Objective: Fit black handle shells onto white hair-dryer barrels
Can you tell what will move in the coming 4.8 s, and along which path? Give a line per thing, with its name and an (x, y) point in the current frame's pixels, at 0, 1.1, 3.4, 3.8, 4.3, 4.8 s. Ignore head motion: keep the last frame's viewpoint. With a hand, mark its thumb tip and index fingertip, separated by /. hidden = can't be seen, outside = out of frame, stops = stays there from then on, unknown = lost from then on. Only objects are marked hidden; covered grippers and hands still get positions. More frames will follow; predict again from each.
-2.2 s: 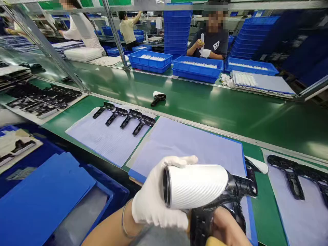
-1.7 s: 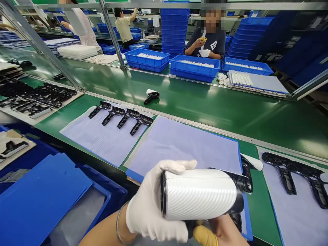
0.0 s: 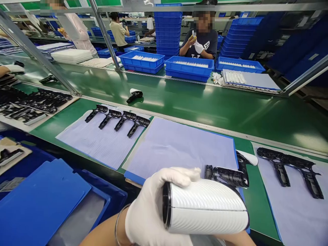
white and black hair-dryer housing: (205, 207) (207, 209) hidden (218, 106) (222, 107) (222, 107)
black and white hair-dryer half shell: (220, 202) (220, 202) (220, 202) (227, 154) (261, 155) (249, 176)
black and white hair-dryer half shell: (228, 177) (228, 177) (228, 177) (228, 177) (228, 177) (238, 184)
left hand: outside/(186, 187) outside/(183, 190) (208, 195)/(209, 194) (216, 197)/(214, 192) (206, 176)/(204, 179) (200, 189)/(194, 176)
right hand: (190, 210)/(181, 187) (192, 182)/(181, 171) unknown

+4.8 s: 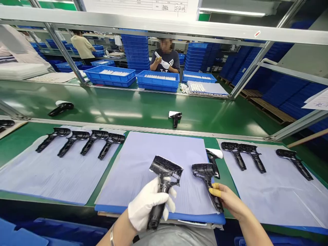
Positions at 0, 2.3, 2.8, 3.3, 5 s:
black and white hair-dryer half shell: (164, 181) (166, 218) (166, 225) (168, 213) (151, 202)
black and white hair-dryer half shell: (207, 179) (184, 213) (183, 219) (181, 205) (159, 202)
right hand: (208, 189)/(210, 189) (179, 206)/(171, 193) unknown

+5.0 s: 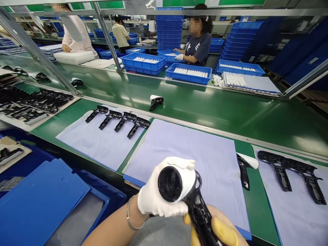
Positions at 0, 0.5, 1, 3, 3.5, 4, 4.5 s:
black and white hair-dryer half shell: (180, 191) (189, 177) (195, 176) (207, 211) (215, 216) (214, 223) (212, 225)
black and white hair-dryer half shell: (192, 195) (195, 193) (200, 199) (211, 238) (219, 242) outside outside
left hand: (188, 214)/(186, 167) outside/(179, 169) (176, 217)/(173, 176) outside/(193, 190) outside/(204, 193) outside/(197, 195) outside/(197, 193)

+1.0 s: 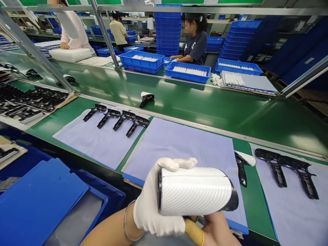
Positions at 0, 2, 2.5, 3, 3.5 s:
black and white hair-dryer half shell: (195, 173) (206, 206) (215, 211) (213, 219) (211, 220)
black and white hair-dryer half shell: (199, 195) (210, 232) (218, 236) outside outside
left hand: (176, 212)/(173, 172) outside/(193, 186) outside/(203, 189) outside/(196, 191) outside/(196, 189)

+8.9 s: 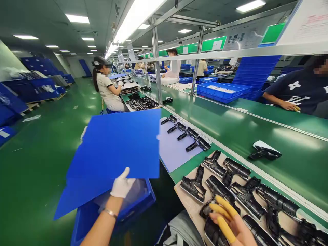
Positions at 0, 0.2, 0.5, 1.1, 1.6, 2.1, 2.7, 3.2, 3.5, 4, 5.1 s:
blue divider sheet with pale liner: (117, 152) (93, 170) (113, 173) (204, 188) stops
left hand: (136, 174)/(134, 172) (121, 169)/(119, 167) unknown

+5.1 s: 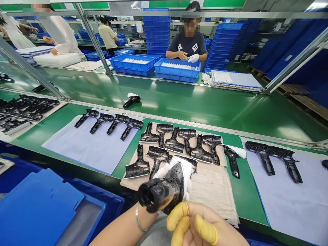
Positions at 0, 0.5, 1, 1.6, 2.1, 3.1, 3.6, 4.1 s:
black and white hair-dryer half shell: (167, 184) (177, 197) (175, 173) (184, 170) (188, 173) (193, 197) (198, 205) (202, 209)
black and white hair-dryer half shell: (175, 189) (184, 199) (185, 187) (188, 189) (189, 195) (195, 219) (199, 229) (202, 232)
left hand: (180, 169)/(186, 167) (178, 195)/(184, 180) (178, 216)/(176, 162) (174, 231)/(171, 165) (171, 229)/(173, 169) (171, 182)/(183, 174) (169, 199)/(171, 182) outside/(182, 189)
right hand: (197, 216)/(169, 228) (210, 190)/(186, 223) (202, 223)/(181, 212) (190, 230)/(175, 199) (181, 221)/(175, 211) (189, 223)/(187, 185) unknown

